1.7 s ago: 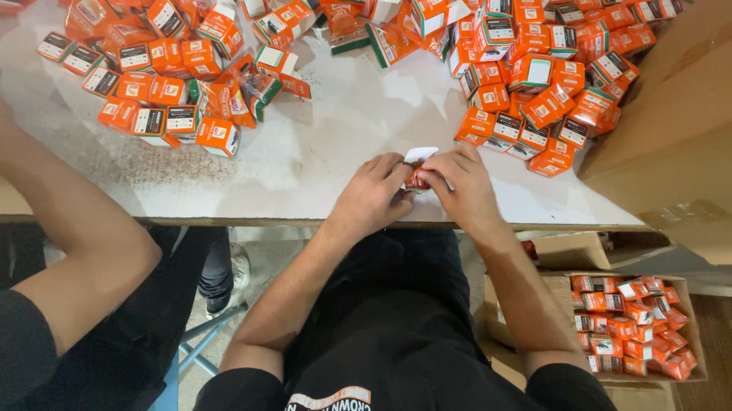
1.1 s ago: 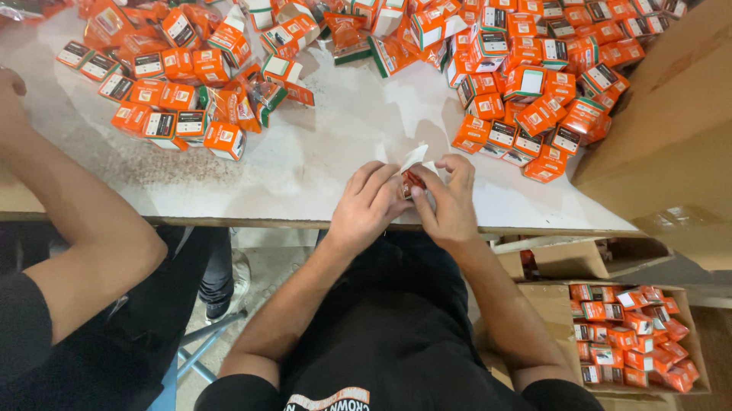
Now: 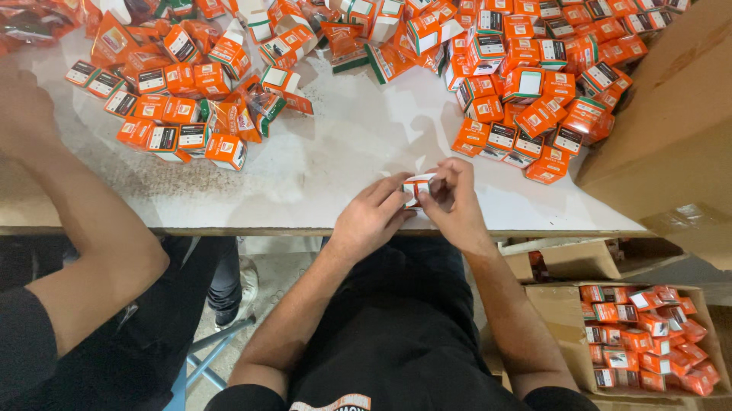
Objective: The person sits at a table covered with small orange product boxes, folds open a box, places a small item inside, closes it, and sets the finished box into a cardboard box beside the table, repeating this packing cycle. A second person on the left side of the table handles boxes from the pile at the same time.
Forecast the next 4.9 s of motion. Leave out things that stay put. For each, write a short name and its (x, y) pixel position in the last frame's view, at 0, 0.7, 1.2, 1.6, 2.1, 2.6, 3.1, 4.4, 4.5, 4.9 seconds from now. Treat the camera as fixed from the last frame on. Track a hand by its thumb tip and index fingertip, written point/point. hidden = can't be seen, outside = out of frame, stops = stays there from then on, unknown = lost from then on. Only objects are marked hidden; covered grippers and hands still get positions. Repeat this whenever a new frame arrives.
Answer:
small orange product box: (417, 190) (413, 194) (414, 194) (414, 197) (552, 161) (567, 130) stops
small orange product box: (281, 83) (281, 83) (281, 83) (281, 83) (281, 83) (281, 83) (281, 83) (396, 178) stops
orange and green plastic packet: (389, 59) (389, 59) (389, 59) (389, 59) (389, 59) (387, 74) (390, 182) (412, 194) (419, 195) (421, 187)
left hand: (409, 214)/(404, 196) (407, 213)/(405, 199) (406, 209)/(404, 191) (408, 219)/(405, 206) (393, 91)/(392, 64) (391, 94)/(395, 80) (334, 154)/(341, 132) (397, 204)/(393, 165) (401, 205)/(389, 170) (395, 207)/(375, 183)
right hand: (421, 195)/(430, 172) (416, 206)/(417, 194) (422, 205)/(424, 194) (417, 219)/(417, 203) (542, 175)/(556, 168) (541, 158)/(552, 145) (376, 202)/(399, 164) (398, 194)/(401, 175) (405, 188)/(410, 179) (414, 185)/(419, 173)

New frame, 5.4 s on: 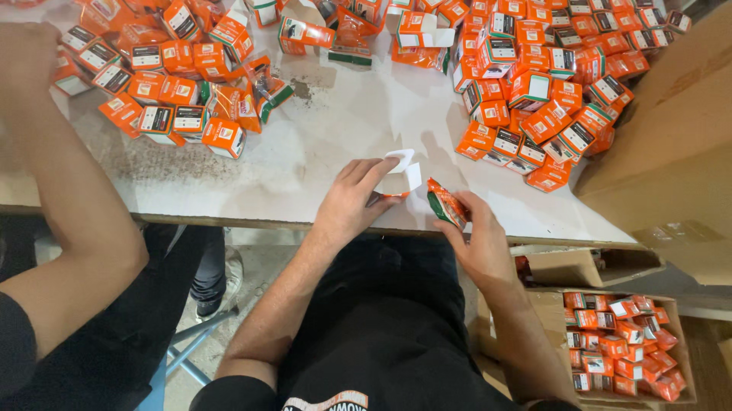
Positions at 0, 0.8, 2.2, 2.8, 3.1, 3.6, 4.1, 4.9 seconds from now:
small orange product box: (396, 179) (397, 176) (402, 191) (397, 188) (408, 189) (510, 110) stops
small orange product box: (305, 32) (305, 32) (305, 32) (305, 32) (305, 32) (305, 32) (314, 27) (394, 184)
orange and green plastic packet: (446, 203) (395, 184) hidden hidden hidden hidden hidden hidden
orange and green plastic packet: (272, 94) (272, 94) (272, 94) (272, 94) (272, 94) (275, 77) (376, 185) (425, 171)
left hand: (397, 202)/(394, 158) (397, 203)/(398, 160) (394, 209)/(385, 187) (392, 209)/(391, 199) (387, 208)/(391, 186) (289, 94)/(286, 86) (306, 40)/(313, 4) (376, 188)/(381, 170)
right hand: (434, 222)/(448, 187) (403, 173)/(409, 165) (407, 200)/(406, 179) (399, 208)/(398, 191) (408, 205)/(405, 188) (463, 149)/(469, 136) (360, 187)/(366, 159) (393, 164)/(404, 152)

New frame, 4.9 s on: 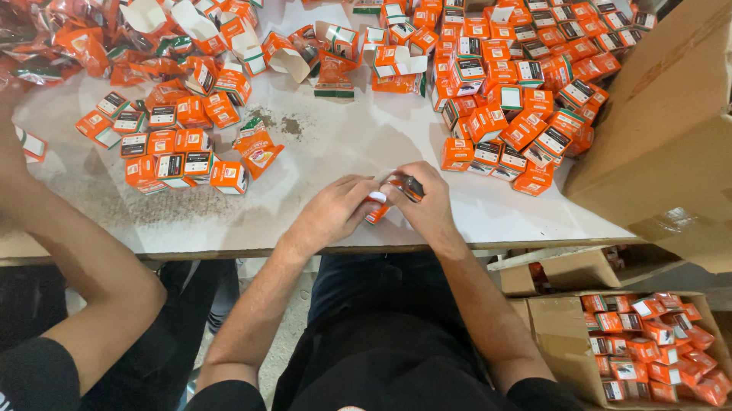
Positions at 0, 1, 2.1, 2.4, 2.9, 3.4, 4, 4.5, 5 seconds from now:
small orange product box: (379, 202) (374, 193) (380, 188) (381, 189) (385, 191) (387, 192) (386, 193) (389, 193) (397, 203)
orange and green plastic packet: (408, 187) (399, 209) (415, 190) (391, 189) (385, 197) (386, 195) (390, 193) hidden hidden
left hand: (374, 209)/(376, 191) (351, 208)/(360, 190) (385, 210)/(377, 174) (384, 214)/(382, 174) (390, 214)/(387, 179) (385, 212)/(380, 180) (385, 214)/(383, 197) (388, 212)/(386, 195) (391, 222)/(388, 207)
right hand: (389, 185)/(398, 172) (396, 192)/(400, 196) (404, 205)/(417, 176) (389, 208)/(382, 186) (391, 198)/(394, 184) (395, 206)/(392, 184) (394, 209)/(401, 180) (399, 210)/(394, 187) (410, 211)/(400, 191)

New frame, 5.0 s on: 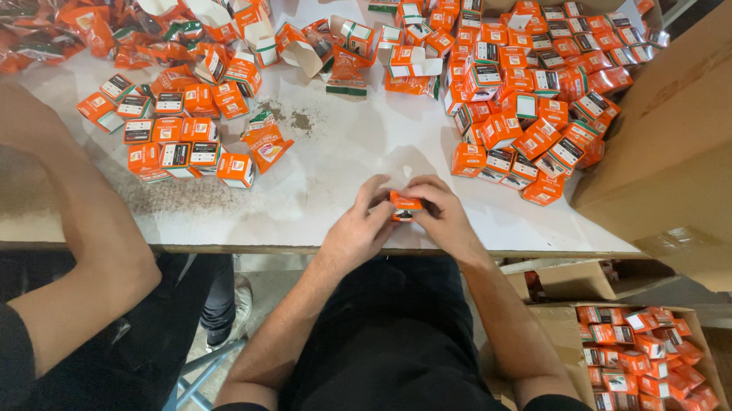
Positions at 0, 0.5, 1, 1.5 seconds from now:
small orange product box: (404, 205) (401, 207) (429, 198) (512, 185)
left hand: (395, 224)/(393, 208) (393, 226)/(391, 205) (386, 231)/(393, 211) (380, 86)/(374, 52)
right hand: (414, 214)/(405, 193) (401, 218)/(402, 204) (433, 215)/(438, 201) (489, 177)/(497, 165)

